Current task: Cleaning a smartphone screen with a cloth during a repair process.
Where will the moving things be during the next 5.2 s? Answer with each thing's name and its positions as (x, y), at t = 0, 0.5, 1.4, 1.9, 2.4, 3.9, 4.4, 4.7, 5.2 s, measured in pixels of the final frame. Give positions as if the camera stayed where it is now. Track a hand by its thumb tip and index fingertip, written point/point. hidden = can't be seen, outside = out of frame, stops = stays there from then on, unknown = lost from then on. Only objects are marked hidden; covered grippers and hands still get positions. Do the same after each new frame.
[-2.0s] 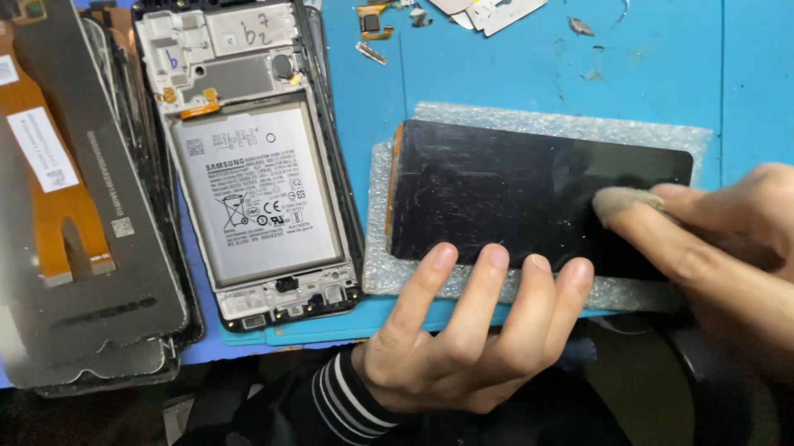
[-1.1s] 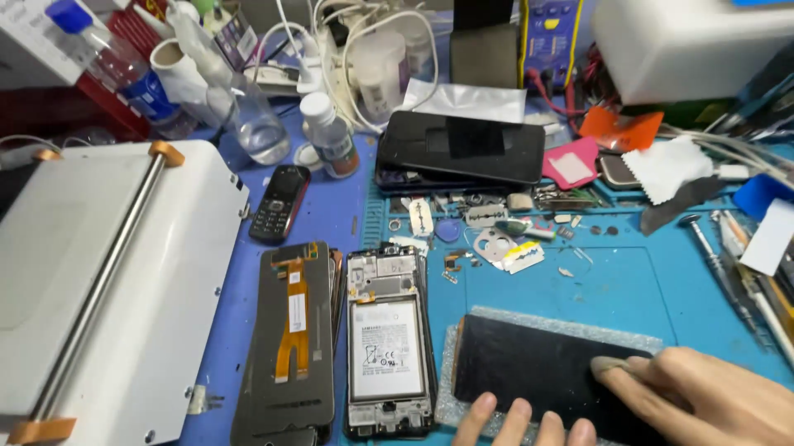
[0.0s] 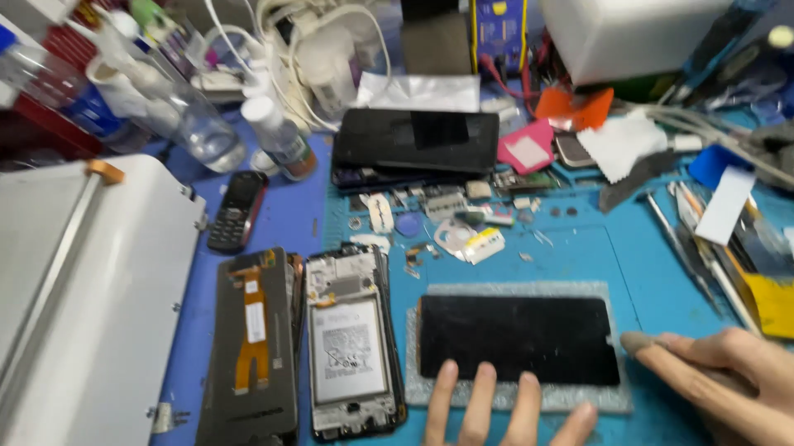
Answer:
small gray cleaning cloth: (635, 342) (632, 236) (624, 220) (626, 224) (628, 227) (609, 224) (625, 238) (591, 226) (598, 224)
left hand: (597, 424)/(592, 400) (555, 308)/(572, 291) (563, 307)/(568, 289) (562, 303)/(564, 275) (576, 298)/(562, 287) (574, 311)/(567, 286) (577, 305)/(568, 286) (560, 304)/(558, 287) (555, 322)/(552, 298)
right hand: (675, 384)/(648, 349) (706, 297)/(629, 238) (666, 270)/(608, 222) unknown

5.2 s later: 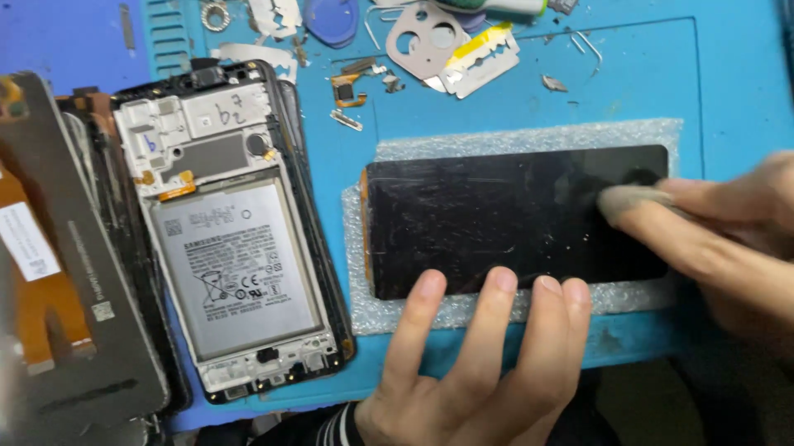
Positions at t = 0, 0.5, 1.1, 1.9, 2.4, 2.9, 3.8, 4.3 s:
small gray cleaning cloth: (624, 199) (633, 195) (645, 205) (646, 227) (643, 229) (624, 226) (643, 223) (638, 218)
left hand: (582, 319)/(582, 291) (585, 300)/(581, 288) (576, 312)/(582, 289) (583, 321)/(585, 296) (578, 318)/(585, 296) (575, 326)/(583, 298) (580, 315)/(584, 291) (576, 319)/(577, 292)
right hand: (714, 277)/(648, 239) (707, 244)/(644, 206) (733, 286)/(653, 251) (575, 294)/(491, 232) (666, 263)/(581, 213) (677, 274)/(597, 225) (689, 267)/(631, 232) (700, 284)/(612, 267)

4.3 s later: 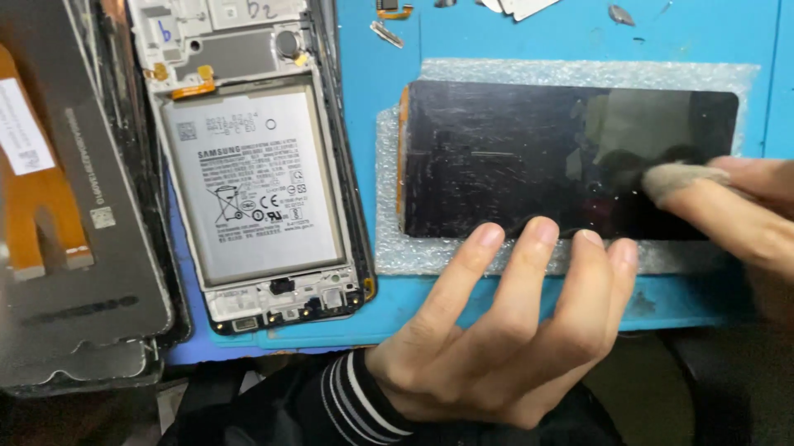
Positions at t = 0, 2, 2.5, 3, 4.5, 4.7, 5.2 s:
small gray cleaning cloth: (671, 178) hidden hidden (692, 215) (648, 184) (640, 171) (639, 171)
left hand: (619, 269)/(624, 237) (601, 273)/(619, 244) (590, 278)/(610, 254) (613, 283)/(638, 262) (606, 284)/(614, 243) (633, 362)/(622, 252) (594, 297)/(610, 93)

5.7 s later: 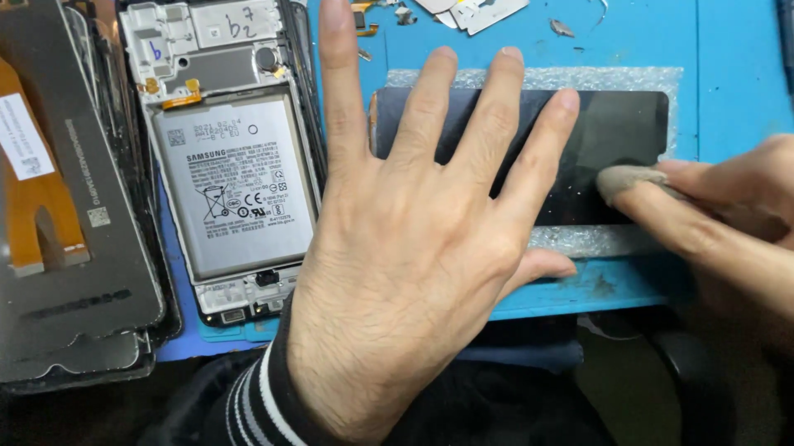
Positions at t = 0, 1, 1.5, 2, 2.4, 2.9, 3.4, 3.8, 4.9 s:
small gray cleaning cloth: (623, 180) (644, 187) (648, 191) (669, 192) (601, 179) (623, 185) (624, 180) (601, 179) (628, 172)
right hand: (652, 230)/(631, 193) (695, 261)/(628, 213) (694, 249)/(630, 200) (705, 255)/(645, 209) (637, 235)/(623, 184) (695, 250)/(611, 202) (685, 244)/(607, 187) (669, 235)/(620, 177) (651, 220)/(603, 181)

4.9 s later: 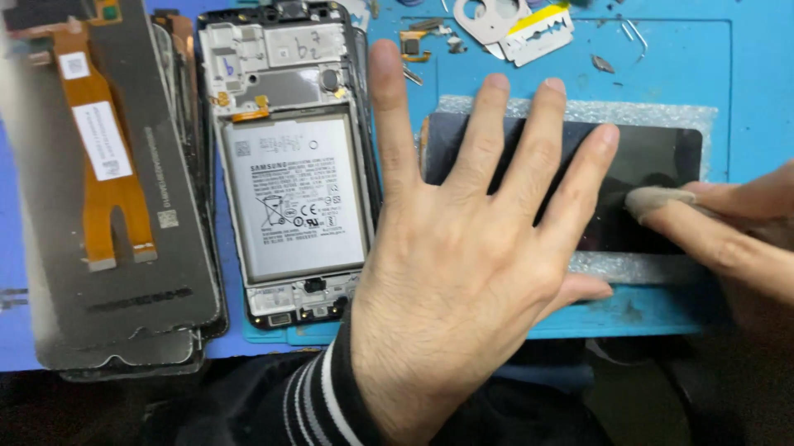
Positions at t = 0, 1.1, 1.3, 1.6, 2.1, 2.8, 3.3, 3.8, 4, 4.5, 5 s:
small gray cleaning cloth: (650, 199) (625, 207) (648, 222) (619, 201) (632, 197) (634, 200) (621, 198) (615, 200) (640, 211) (634, 208) (641, 210)
left hand: (597, 292)/(608, 125) (587, 315)/(603, 141) (585, 287)/(590, 225) (582, 296)/(593, 273) (584, 298)/(592, 259) (578, 302)/(589, 264) (578, 297)/(587, 262) (587, 305)/(586, 273) (581, 316)/(584, 273) (587, 308)/(584, 276) (583, 314)/(586, 272)
right hand: (671, 246)/(625, 207) (700, 285)/(639, 228) (698, 257)/(625, 190) (671, 251)/(597, 200) (691, 302)/(616, 285) (717, 225)/(635, 208) (716, 217)/(659, 189) (652, 250)/(589, 207) (698, 230)/(617, 204) (676, 245)/(617, 205) (700, 231)/(626, 202)

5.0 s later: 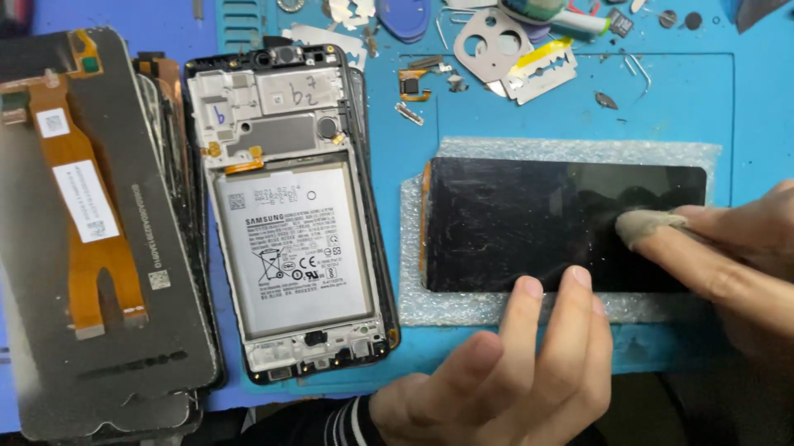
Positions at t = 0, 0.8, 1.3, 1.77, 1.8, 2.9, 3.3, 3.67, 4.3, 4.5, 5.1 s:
small gray cleaning cloth: (641, 224) (604, 209) (607, 201) (619, 198) (619, 199) (622, 213) (600, 197) (628, 213) (617, 210) (611, 208) (608, 203)
left hand: (590, 353)/(592, 305) (593, 344)/(590, 309) (588, 353)/(591, 310) (596, 362)/(597, 311) (600, 352)/(599, 311) (602, 331)/(599, 310) (593, 328)/(592, 297) (595, 326)/(590, 300) (588, 326)/(586, 301) (594, 325)/(589, 301) (587, 327)/(586, 301)
right hand: (701, 248)/(627, 217) (711, 262)/(630, 215) (688, 273)/(618, 236) (637, 229)/(591, 214) (663, 233)/(603, 213) (649, 249)/(607, 214) (681, 238)/(614, 220) (691, 254)/(622, 224) (673, 236)/(603, 216) (692, 251)/(630, 218) (665, 240)/(633, 192)

